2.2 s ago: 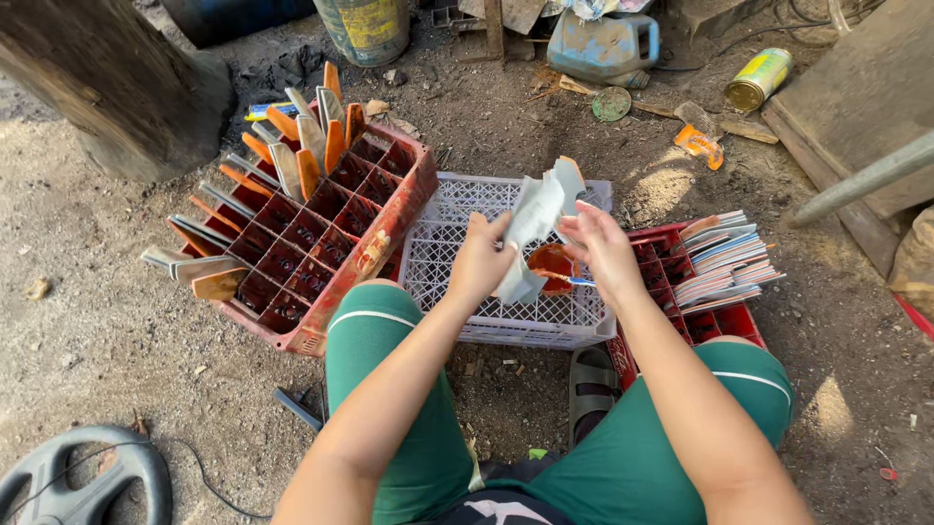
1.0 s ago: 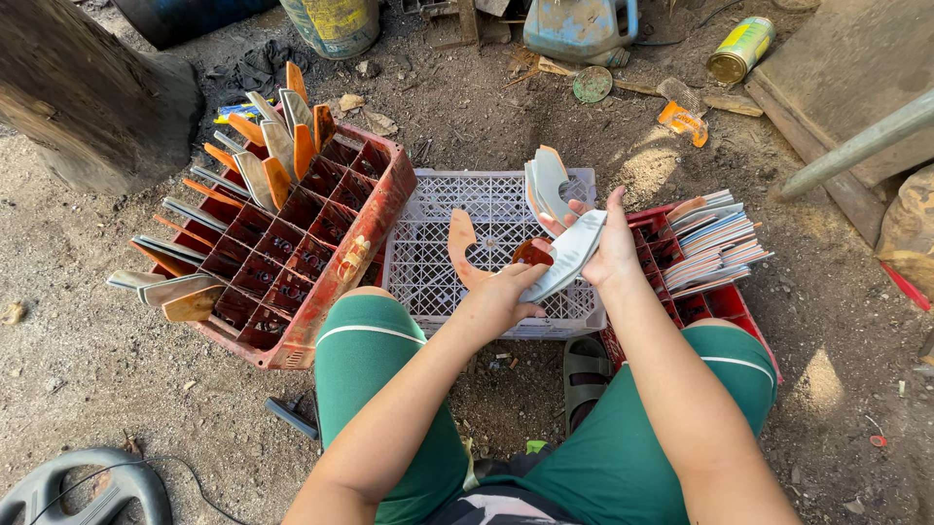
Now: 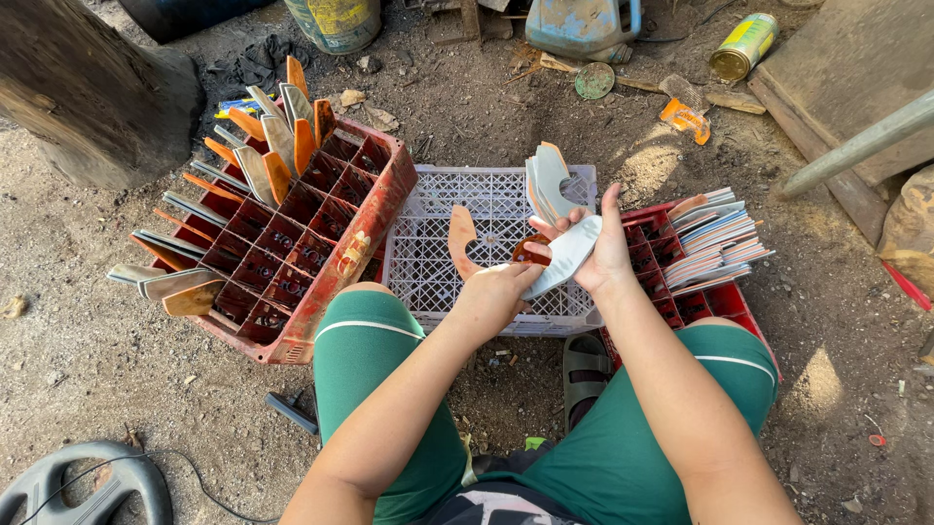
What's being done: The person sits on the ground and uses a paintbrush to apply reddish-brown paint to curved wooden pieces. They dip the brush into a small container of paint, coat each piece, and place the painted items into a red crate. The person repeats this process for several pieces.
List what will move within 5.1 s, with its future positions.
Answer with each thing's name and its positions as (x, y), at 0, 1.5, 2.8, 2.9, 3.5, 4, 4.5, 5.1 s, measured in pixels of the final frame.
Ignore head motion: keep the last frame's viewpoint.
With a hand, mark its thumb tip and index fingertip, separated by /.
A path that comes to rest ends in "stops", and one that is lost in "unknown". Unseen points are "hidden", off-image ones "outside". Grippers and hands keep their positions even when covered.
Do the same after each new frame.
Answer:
pale grey curved wooden piece: (559, 260) (506, 256) (511, 244) (511, 243) (525, 247) stops
small blue-handled paintbrush: hidden (558, 266) (589, 251) (587, 253) (571, 260) (557, 267) (553, 261) (591, 242)
left hand: (524, 311)/(537, 271) (492, 292)/(490, 267) (491, 278)/(496, 245) (488, 275)/(497, 244) (495, 279)/(504, 262) (500, 279)/(507, 261) (502, 280)/(515, 264) (498, 281)/(509, 257)
right hand: (624, 189)/(580, 223) (560, 277)/(575, 266) (597, 274)/(593, 258) (596, 275)/(592, 261) (582, 277)/(580, 267) (578, 279)/(575, 269) (571, 279)/(567, 265) (601, 261)/(599, 248)

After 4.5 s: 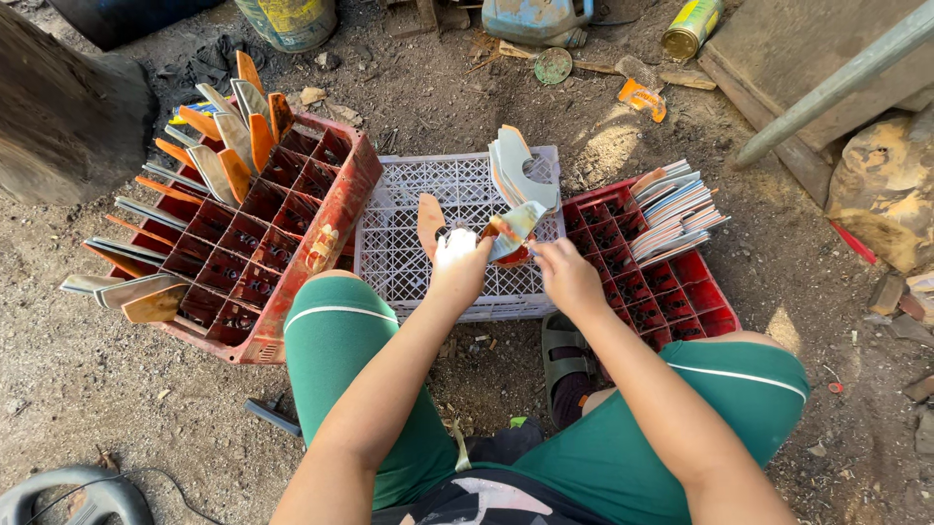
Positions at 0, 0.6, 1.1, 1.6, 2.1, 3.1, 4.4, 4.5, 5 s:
pale grey curved wooden piece: (506, 238) (502, 232) (495, 225) (484, 218) (484, 214) (489, 220) (487, 223) (486, 220) (480, 219)
small blue-handled paintbrush: (524, 242) (560, 221) (561, 234) (543, 245) (533, 252) (552, 220) (573, 204) (577, 198) (561, 217)
left hand: (475, 263)/(486, 246) (471, 265)/(481, 240) (466, 258)/(477, 228) (459, 253)/(462, 228) (461, 254)/(463, 241) (469, 232)/(498, 233) (464, 234)/(497, 235) (462, 233)/(497, 234) (455, 228)/(490, 230)
right hand: (542, 258)/(537, 245) (570, 239)/(567, 226) (574, 245)/(570, 237) (562, 257)/(550, 251) (541, 262)/(538, 246) (553, 235)/(553, 220) (578, 215)/(579, 200) (584, 214)/(587, 197) (564, 232)/(563, 219)

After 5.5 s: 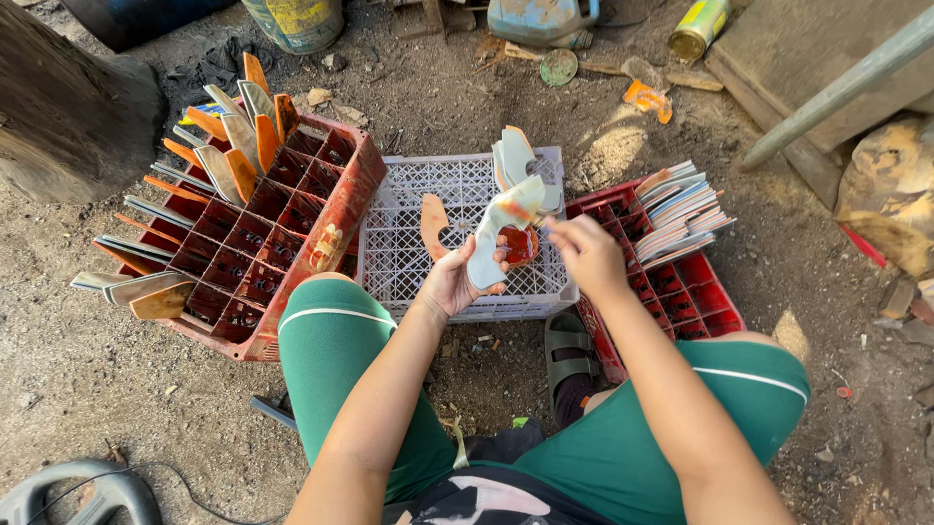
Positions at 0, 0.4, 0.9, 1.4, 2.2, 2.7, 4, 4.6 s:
small blue-handled paintbrush: (540, 220) (533, 227) (573, 213) (569, 215) (563, 227) (560, 226) (555, 224) (530, 236)
left hand: (467, 239)/(500, 241) (464, 237)/(499, 241) (477, 248)/(502, 245) (498, 270)/(492, 245) (495, 271)/(487, 243) (484, 281)/(478, 251) (481, 277)/(471, 240) (464, 238)/(487, 232)
right hand: (545, 244)/(542, 229) (548, 243)/(542, 231) (579, 228)/(582, 212) (584, 233)/(581, 214) (577, 240)/(566, 228) (574, 241)/(570, 221) (571, 244)/(570, 233) (542, 246)/(541, 229)

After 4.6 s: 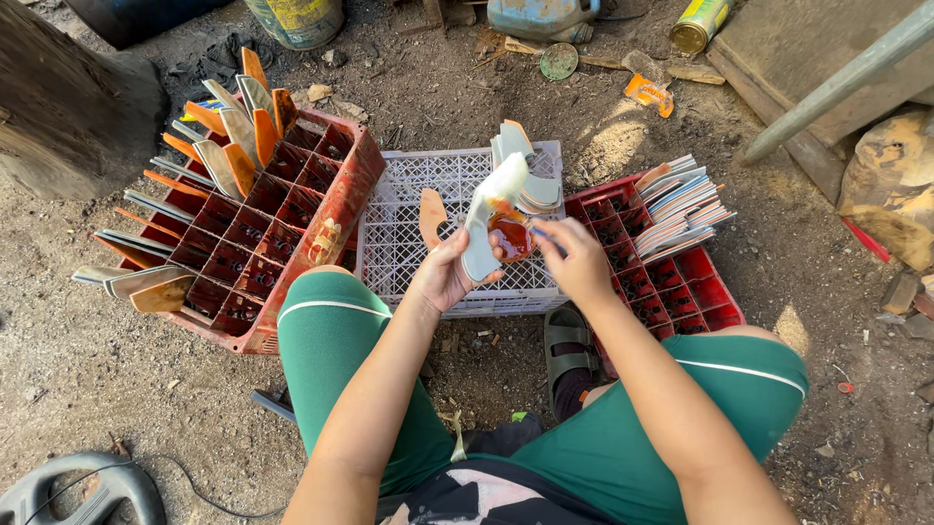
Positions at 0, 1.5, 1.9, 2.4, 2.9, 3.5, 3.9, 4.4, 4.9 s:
pale grey curved wooden piece: (482, 213) (470, 203) (491, 219) (464, 205) (468, 210) (510, 240) (521, 248) (486, 231) (481, 227)
small blue-handled paintbrush: (528, 226) (563, 200) (581, 188) (602, 182) (553, 218) (577, 195) (571, 191) (530, 228) (512, 245)
left hand: (462, 229)/(485, 222) (446, 225)/(478, 218) (463, 235)/(493, 229) (457, 239)/(481, 216) (488, 246)/(495, 213) (467, 268)/(496, 210) (481, 270)/(495, 240) (460, 256)/(461, 246) (463, 256)/(457, 244)
right hand: (540, 236)/(540, 219) (564, 219)/(565, 203) (586, 200)/(590, 185) (597, 201)/(594, 191) (523, 244)/(522, 247) (555, 224)/(557, 226) (559, 213)/(556, 222) (536, 244)/(532, 235) (534, 252)/(528, 242)

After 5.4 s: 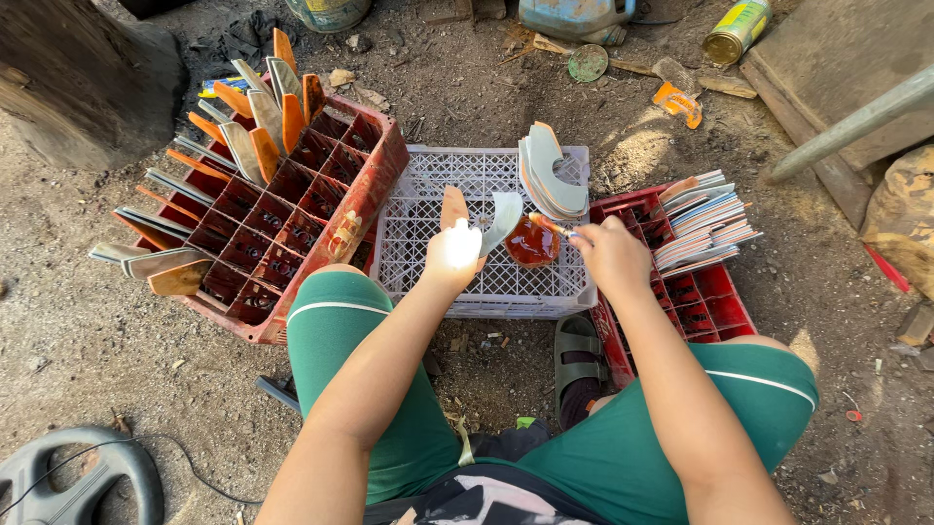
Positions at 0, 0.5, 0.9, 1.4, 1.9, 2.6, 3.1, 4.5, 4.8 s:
pale grey curved wooden piece: (496, 229) (501, 224) (512, 231) (518, 235) (528, 248) (516, 232) (517, 233) (520, 238) (517, 225)
small blue-handled paintbrush: (562, 230) (573, 249) (544, 254) (546, 252) (573, 235) (547, 254) (587, 226) (563, 228) (582, 223)
left hand: (473, 248)/(470, 244) (476, 245)/(474, 241) (481, 245)/(485, 240) (486, 244)/(491, 240) (490, 256)/(500, 246) (484, 256)/(489, 237) (481, 256)/(485, 242) (482, 244)/(488, 242) (482, 245)/(488, 232)
right hand: (572, 243)/(579, 238) (581, 253)/(589, 248) (554, 259)/(559, 255) (565, 252)/(570, 244) (576, 243)/(584, 237) (557, 261)/(564, 253) (589, 238)/(596, 234) (572, 235)/(579, 231) (586, 232)/(593, 229)

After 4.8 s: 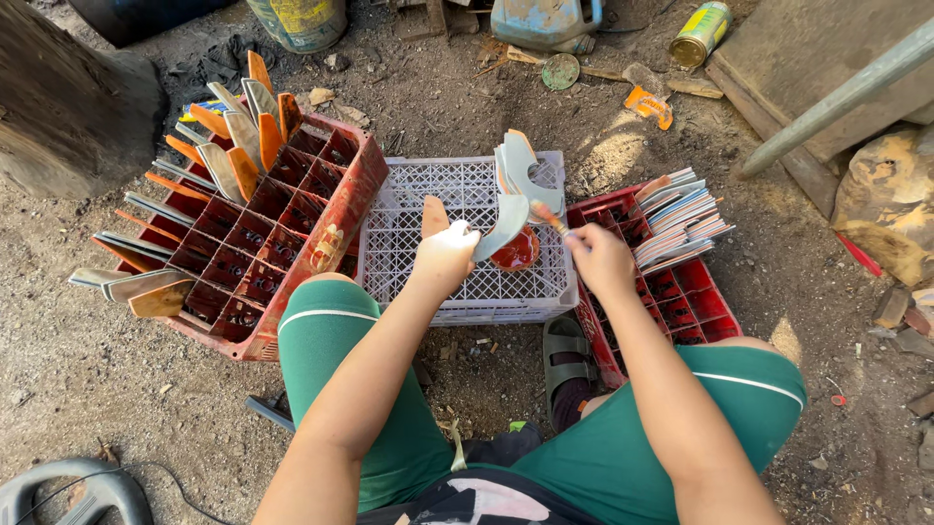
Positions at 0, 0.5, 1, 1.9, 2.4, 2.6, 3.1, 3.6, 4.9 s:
pale grey curved wooden piece: (499, 233) (477, 226) (476, 253) (474, 257) (478, 260) (478, 258) (473, 252) (474, 252) (490, 263)
small blue-handled paintbrush: (562, 229) (558, 222) (506, 247) (513, 255) (526, 241) (527, 238) (519, 254) (545, 240) (538, 235)
left hand: (467, 254)/(472, 242) (468, 230)/(487, 228) (458, 257)/(489, 250) (458, 259)/(486, 254) (466, 264)/(490, 257) (464, 264)/(488, 256) (462, 263)/(487, 251) (459, 263)/(488, 251) (472, 273)/(499, 265)
right hand: (566, 237)/(573, 234) (565, 233)/(565, 226) (524, 254)/(522, 241) (527, 261)/(526, 250) (526, 257)/(527, 253) (530, 255)/(531, 247) (533, 263)/(530, 263) (546, 251)/(547, 246) (540, 248)/(541, 244)

